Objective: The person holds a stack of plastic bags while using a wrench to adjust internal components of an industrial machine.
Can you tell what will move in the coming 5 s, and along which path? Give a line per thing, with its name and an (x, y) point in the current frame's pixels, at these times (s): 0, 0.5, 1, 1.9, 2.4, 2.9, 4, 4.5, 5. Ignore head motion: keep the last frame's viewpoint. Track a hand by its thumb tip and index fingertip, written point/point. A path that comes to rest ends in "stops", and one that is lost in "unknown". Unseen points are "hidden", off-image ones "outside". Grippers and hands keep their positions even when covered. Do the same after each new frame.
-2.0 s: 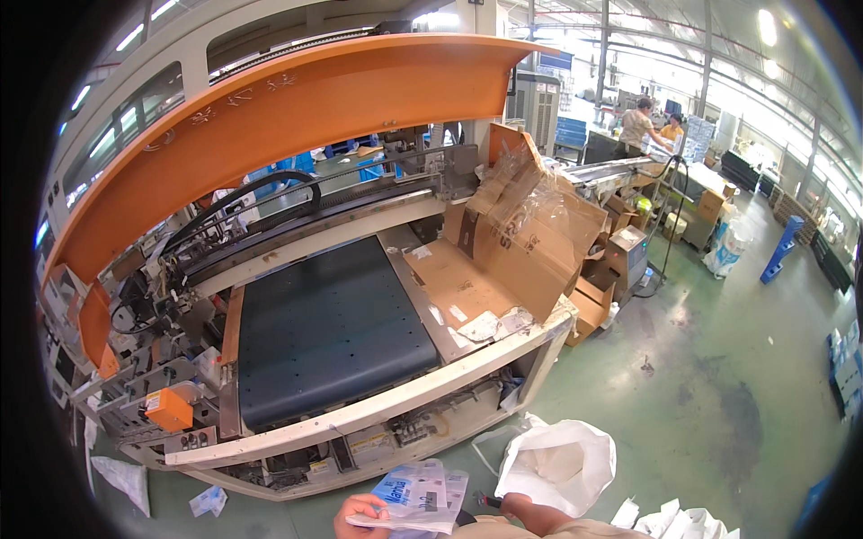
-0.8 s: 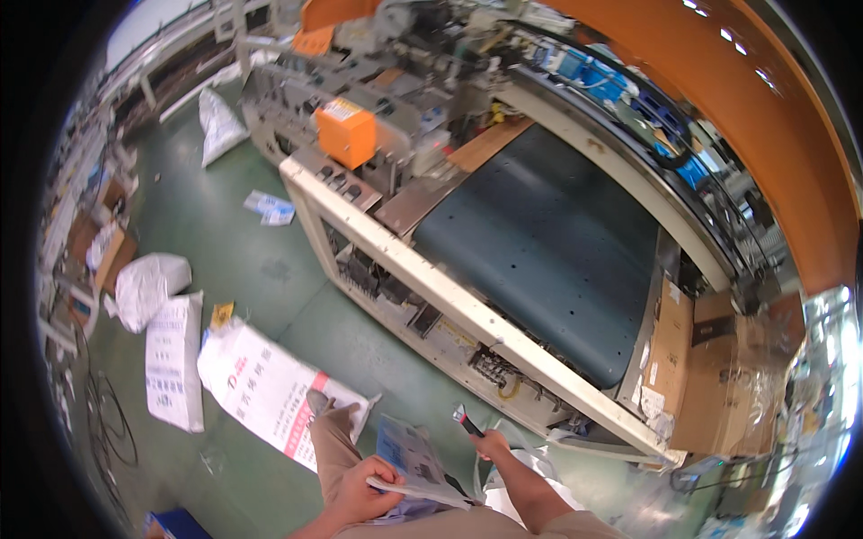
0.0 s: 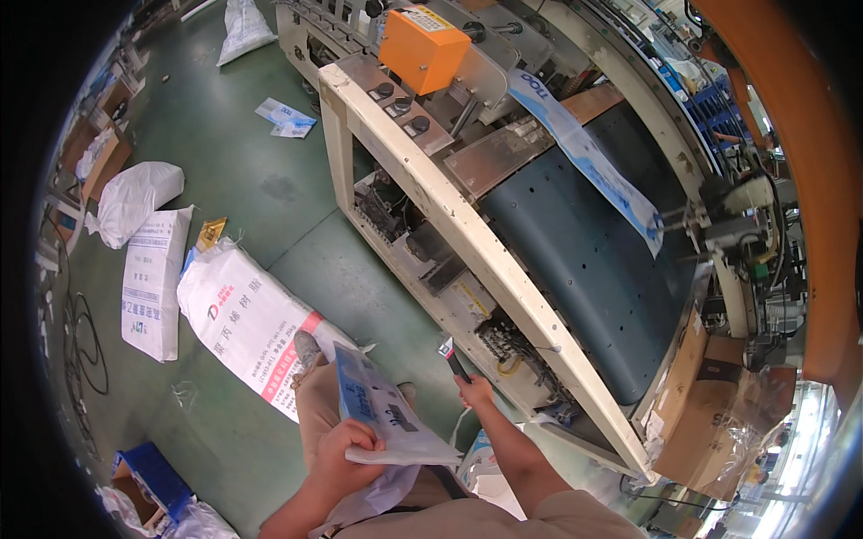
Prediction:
stack of blue and white plastic bags: (384, 418) (394, 428) (387, 430) (354, 393) (361, 389) (353, 384) (329, 366) (332, 360) (337, 363)
adjustable wrench with red and black handle: (456, 365) (459, 372) (454, 349) (448, 284) (442, 277) (441, 274) (410, 233) (396, 236) (403, 236)
left hand: (387, 446)/(367, 446) (392, 454)/(372, 453) (391, 453)/(371, 454) (368, 432)/(352, 429) (371, 429)/(356, 426) (364, 423)/(350, 421) (342, 407)/(326, 402) (335, 406)/(322, 397) (334, 413)/(322, 401)
right hand: (455, 377)/(461, 385) (459, 384)/(463, 393) (460, 363)/(471, 366) (451, 300)/(461, 295) (437, 280)/(447, 275) (431, 271)/(443, 275) (410, 207)/(430, 215) (353, 220)/(360, 212) (365, 221)/(367, 212)

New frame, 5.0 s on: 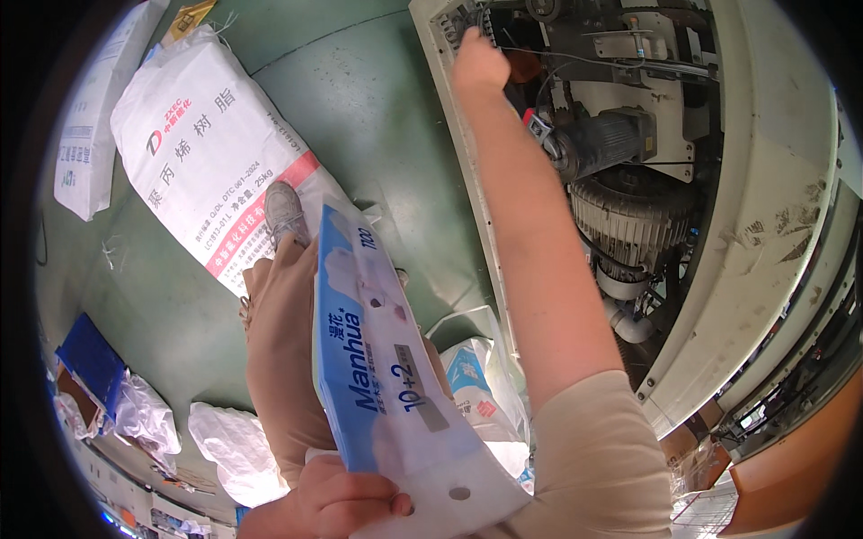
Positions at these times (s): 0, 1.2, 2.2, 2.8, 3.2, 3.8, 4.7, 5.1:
stack of blue and white plastic bags: (388, 377) (453, 489) (497, 513) (517, 510) (515, 500) (457, 461) (510, 480) (475, 460)
adjustable wrench with red and black handle: (518, 104) (608, 214) (519, 207) (521, 209) (529, 224) (501, 278) (538, 246) (538, 246)
left hand: (402, 506)/(391, 508) (433, 537)/outside outside outside (484, 534)/outside (452, 514)/(435, 528) (487, 516)/(483, 532) outside
right hand: (467, 50)/(476, 39) (617, 231)/(617, 235) (512, 232)/(523, 233) (513, 228)/(520, 234) (517, 249)/(522, 256) (478, 295)/(473, 305) (509, 283)/(499, 282) (469, 367)/(446, 358)

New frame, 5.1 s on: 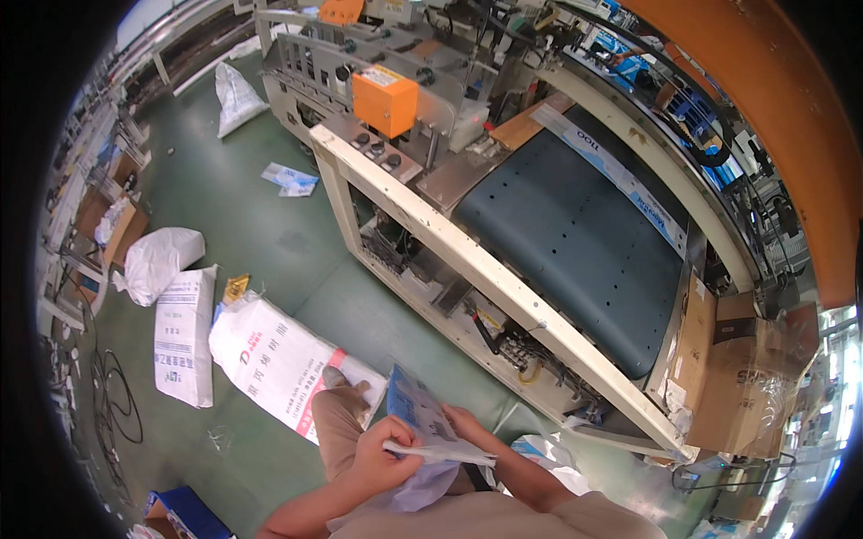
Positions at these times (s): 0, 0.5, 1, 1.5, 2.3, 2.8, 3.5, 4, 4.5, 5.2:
stack of blue and white plastic bags: (427, 424) (439, 452) (447, 445) (460, 447) (467, 471) (370, 399) (336, 342) (397, 352) (346, 373) (280, 480)
single blue and white plastic bag: hidden hidden hidden hidden hidden hidden (484, 34) (591, 265) (432, 356) (315, 286)
left hand: (421, 448)/(406, 442) (438, 467)/(427, 461) (447, 461)/(436, 454) (457, 461)/(449, 451) (456, 461)/(443, 455) (352, 420)/(333, 423) (311, 378)/(298, 388) (395, 378)/(369, 376) (312, 417)/(259, 371) (206, 492)/(166, 451)
right hand: (445, 403)/(438, 411) (467, 412)/(464, 412) (466, 410)/(463, 411) (472, 421)/(471, 418) (485, 411)/(487, 412) (502, 103)/(491, 108) (520, 51)/(494, 48) (519, 385)/(524, 381) (408, 472)/(380, 496) (326, 155)/(308, 131)

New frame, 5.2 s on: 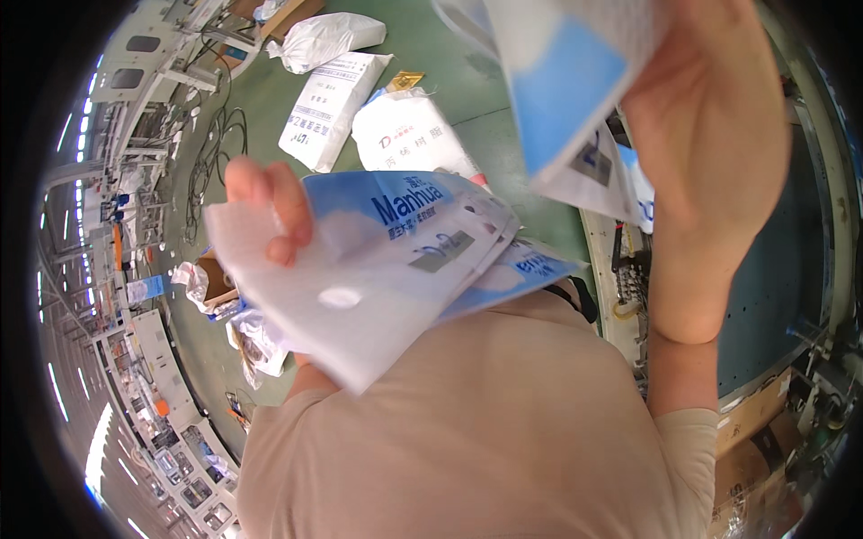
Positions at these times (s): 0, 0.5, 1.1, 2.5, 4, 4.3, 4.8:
stack of blue and white plastic bags: (391, 256) (311, 348) (341, 314) (349, 332) (477, 212) (494, 202) (499, 205)
single blue and white plastic bag: (566, 88) (347, 220) (533, 154) (664, 233) hidden hidden hidden
left hand: (295, 235)/(272, 179) (217, 331)/(206, 302) (227, 364)/(210, 335) (238, 365)/(211, 330) (441, 206)/(402, 188) (468, 224)/(439, 214) (468, 218)/(454, 216)
right hand: outside (353, 311)/(326, 289) (616, 106)/(598, 80) (767, 164)/(761, 130) (580, 210)/(570, 213) (590, 275)/(600, 270) (615, 252)/(625, 254)

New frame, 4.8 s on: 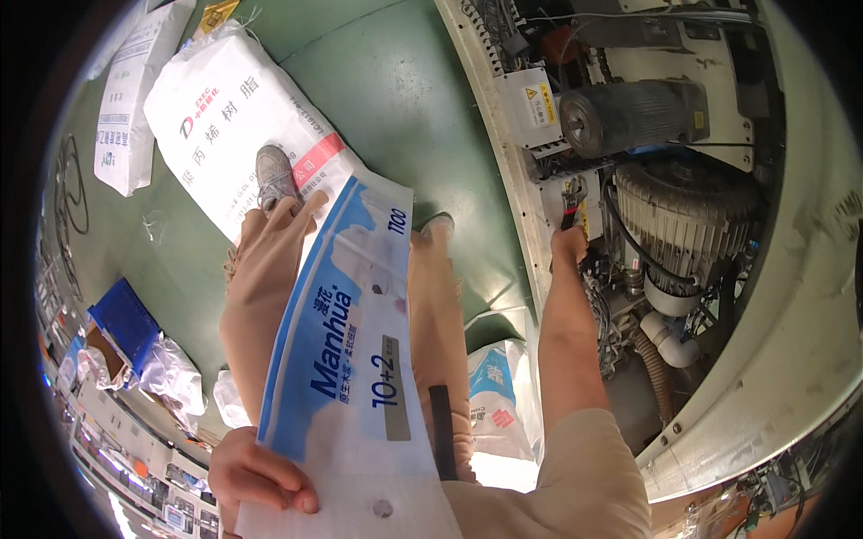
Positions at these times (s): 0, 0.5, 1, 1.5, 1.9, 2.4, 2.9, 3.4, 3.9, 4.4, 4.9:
stack of blue and white plastic bags: (353, 357) (362, 468) outside outside outside outside (419, 520) (412, 511) (378, 506) (380, 500) (347, 519)
adjustable wrench with red and black handle: (568, 220) (554, 262) (608, 204) (608, 156) (606, 108) (578, 187) (561, 166) (569, 173) (585, 178) (575, 158) (591, 175)
left hand: (307, 502)/(279, 497) outside outside outside outside outside outside outside outside outside outside
right hand: (558, 228)/(573, 229) (547, 254)/(555, 252) (591, 200)/(610, 201) (602, 167)/(620, 172) (579, 139)/(574, 142) (562, 190)/(572, 191) (541, 167)/(552, 169) (554, 165)/(565, 173) (570, 172)/(588, 187) (563, 153)/(581, 170) (575, 162)/(596, 191)

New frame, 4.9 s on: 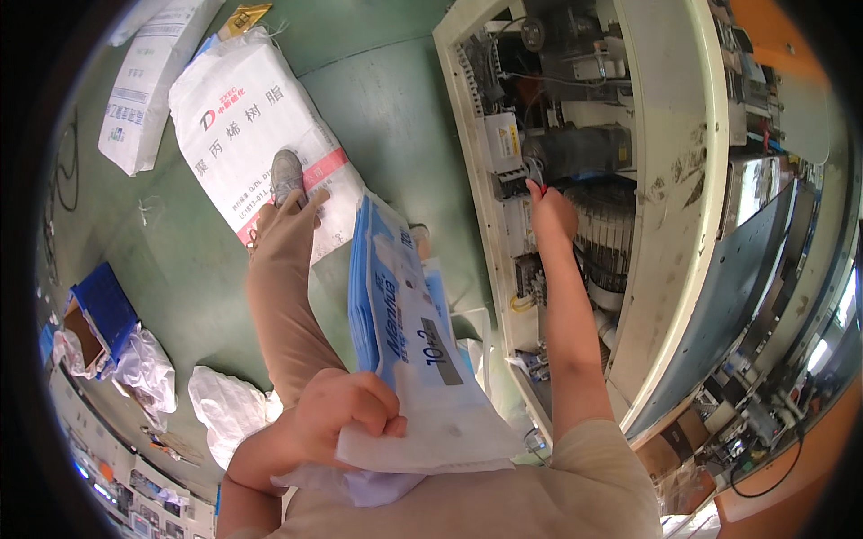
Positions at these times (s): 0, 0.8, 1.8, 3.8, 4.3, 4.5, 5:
stack of blue and white plastic bags: (415, 344) (359, 312) (349, 289) (390, 315) (408, 307) (404, 291) (407, 284)
adjustable wrench with red and black handle: (542, 190) (542, 186) (558, 178) (499, 240) (523, 229) (532, 207) (539, 202)
left hand: (404, 424)/(375, 427) (348, 408)/(311, 409) (341, 385)/(310, 381) (382, 405)/(356, 399) (398, 400)/(378, 393) (396, 388)/(379, 380) (395, 371)/(392, 364)
right hand: (533, 182)/(547, 203) (531, 181)/(547, 200) (553, 181)/(570, 187) (488, 219)/(485, 236) (513, 215)/(514, 230) (523, 193)/(526, 207) (529, 191)/(541, 202)

